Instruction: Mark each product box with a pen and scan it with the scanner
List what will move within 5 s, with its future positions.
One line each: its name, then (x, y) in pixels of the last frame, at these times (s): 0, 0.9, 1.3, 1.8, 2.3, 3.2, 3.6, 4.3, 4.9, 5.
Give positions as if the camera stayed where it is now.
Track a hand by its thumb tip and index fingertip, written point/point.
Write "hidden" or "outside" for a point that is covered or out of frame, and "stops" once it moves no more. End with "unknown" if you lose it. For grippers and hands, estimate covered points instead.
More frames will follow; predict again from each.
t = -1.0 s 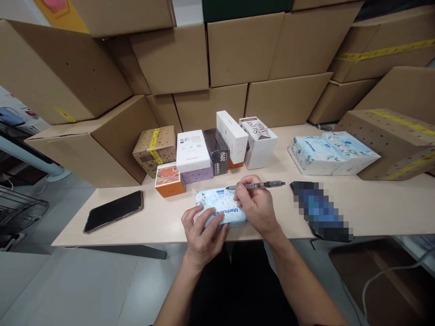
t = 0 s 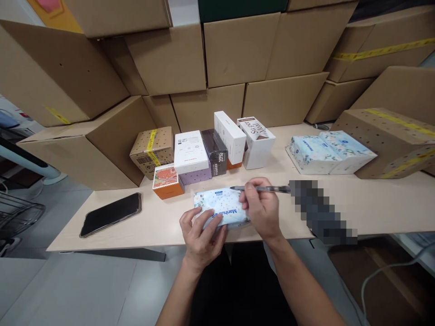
black and clear pen: (260, 188) (249, 200) stops
black handheld scanner: (320, 212) (312, 206) (308, 208) (231, 210) (231, 209) (231, 210) (232, 210) (300, 209) (306, 211) (306, 211)
blue and white tissue pack: (220, 206) (222, 201) (222, 203) (209, 209) (207, 207) (207, 208) (207, 208) (220, 206) stops
left hand: (220, 224)/(221, 216) (216, 221)/(216, 211) (214, 222)/(215, 210) (215, 222)/(212, 205) (215, 221)/(213, 202) (215, 223)/(213, 202) (215, 222)/(213, 203) (213, 223)/(213, 205) (205, 221)/(206, 206) (201, 221)/(205, 207)
right hand: (247, 183)/(246, 188) (291, 210)/(319, 192) (296, 211)/(323, 198) (228, 225)/(247, 201) (227, 226)/(246, 203) (226, 226)/(245, 201) (226, 227)/(246, 202) (293, 218)/(318, 200) (260, 217)/(266, 186) (239, 219)/(236, 182)

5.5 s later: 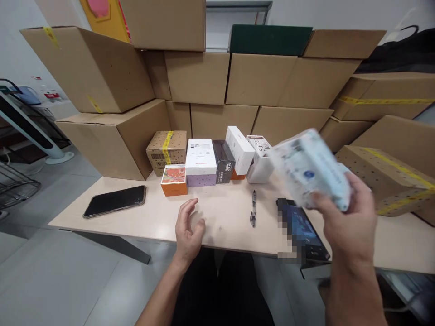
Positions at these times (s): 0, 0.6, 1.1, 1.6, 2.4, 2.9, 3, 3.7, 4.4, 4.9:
blue and white tissue pack: (310, 172) (280, 170) stops
blue and white tissue pack: (310, 176) (310, 172) (310, 178) (340, 182) (223, 200) stops
left hand: (200, 219)/(196, 202) (202, 218)/(203, 204) (204, 218)/(208, 207) (202, 218)/(206, 209) (200, 206)/(200, 194) (193, 208)/(193, 200) (193, 208)/(193, 197) (195, 208)/(196, 195) (198, 212)/(197, 197) (197, 210)/(198, 206)
right hand: (308, 192)/(343, 172) (290, 173)/(302, 169) (300, 185)/(312, 178) (343, 200)/(367, 192) (243, 207)/(246, 198) (248, 212)/(247, 200) (246, 212)/(246, 197) (241, 215)/(239, 200) (240, 217)/(242, 205) (243, 215)/(246, 217)

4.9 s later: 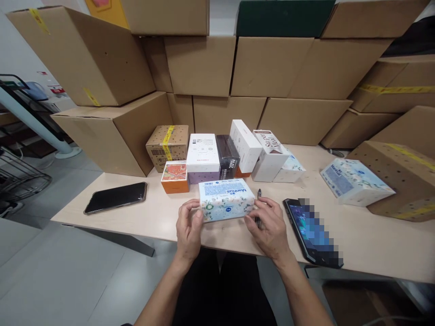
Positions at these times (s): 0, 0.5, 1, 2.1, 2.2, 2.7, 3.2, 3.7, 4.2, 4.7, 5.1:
black and clear pen: (258, 207) (258, 207) (258, 207) (259, 202) (259, 205) (258, 217) hidden hidden hidden (272, 275) (285, 234)
left hand: (198, 210)/(199, 205) (195, 207)/(195, 200) (202, 208)/(202, 195) (223, 225)/(204, 198) (224, 225)/(205, 198) (222, 225)/(216, 199) (234, 222)/(228, 200) (238, 224)/(232, 206) (236, 223)/(232, 207) stops
right hand: (247, 216)/(250, 219) (250, 216)/(256, 208) (242, 218)/(246, 196) (258, 206)/(254, 196) (261, 205)/(253, 198) (260, 222)/(252, 208) (286, 245)/(277, 222) (251, 224)/(249, 216) (246, 222)/(242, 216) (246, 221)/(241, 214) (271, 212)/(269, 198)

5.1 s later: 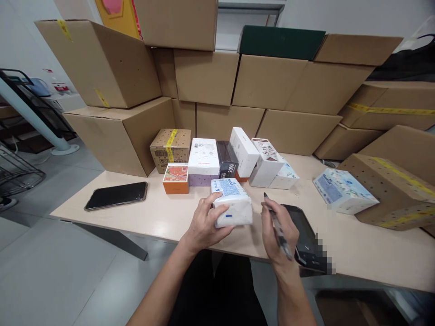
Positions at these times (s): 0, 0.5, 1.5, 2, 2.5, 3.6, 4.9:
black and clear pen: (277, 227) (257, 218) hidden hidden hidden hidden (261, 223)
black handheld scanner: (304, 238) (304, 238) (275, 244) (249, 243) (249, 244) (249, 243) (310, 240)
left hand: (231, 222)/(229, 206) (229, 220)/(230, 201) (230, 238)/(237, 230) (230, 246)/(235, 228) (229, 248)/(237, 233) (228, 248)/(235, 232) (215, 223)/(223, 210)
right hand: (266, 214)/(265, 201) (264, 216)/(252, 202) (264, 256)/(294, 238) (238, 257)/(267, 246) (238, 256)/(265, 246) (237, 256)/(264, 245) (219, 225)/(236, 201)

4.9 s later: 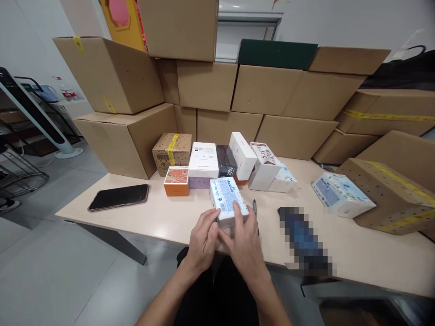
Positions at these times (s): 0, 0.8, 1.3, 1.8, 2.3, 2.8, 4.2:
blue and white tissue pack: (228, 200) (218, 146) stops
blue and white tissue pack: (342, 195) (342, 195) (342, 195) (337, 193) (289, 197) (225, 203) (223, 205)
left hand: (214, 224)/(222, 211) (206, 223)/(208, 213) (211, 225)/(214, 215) (214, 225)/(218, 217) (209, 220)/(212, 213) (197, 207)/(199, 196) (199, 209)/(200, 195)
right hand: (218, 226)/(235, 203) (217, 164)/(232, 141) (296, 165)/(306, 157) (324, 195)/(342, 197) unknown

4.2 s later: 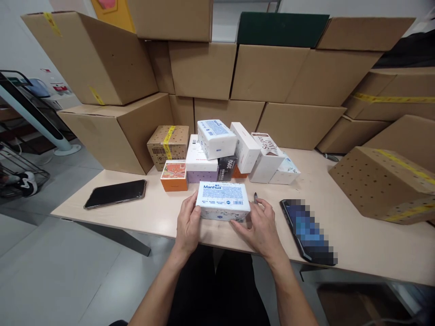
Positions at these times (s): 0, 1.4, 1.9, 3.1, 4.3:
black and clear pen: (256, 199) (256, 199) (256, 199) (249, 187) (240, 188)
left hand: (197, 205)/(198, 190) (195, 210)/(195, 192) (204, 214)/(203, 197) (212, 212)/(217, 204) (212, 211)/(217, 204)
right hand: (233, 219)/(242, 202) (242, 216)/(241, 205) (255, 207)/(262, 195) (228, 188)/(229, 191) (224, 190)/(223, 195)

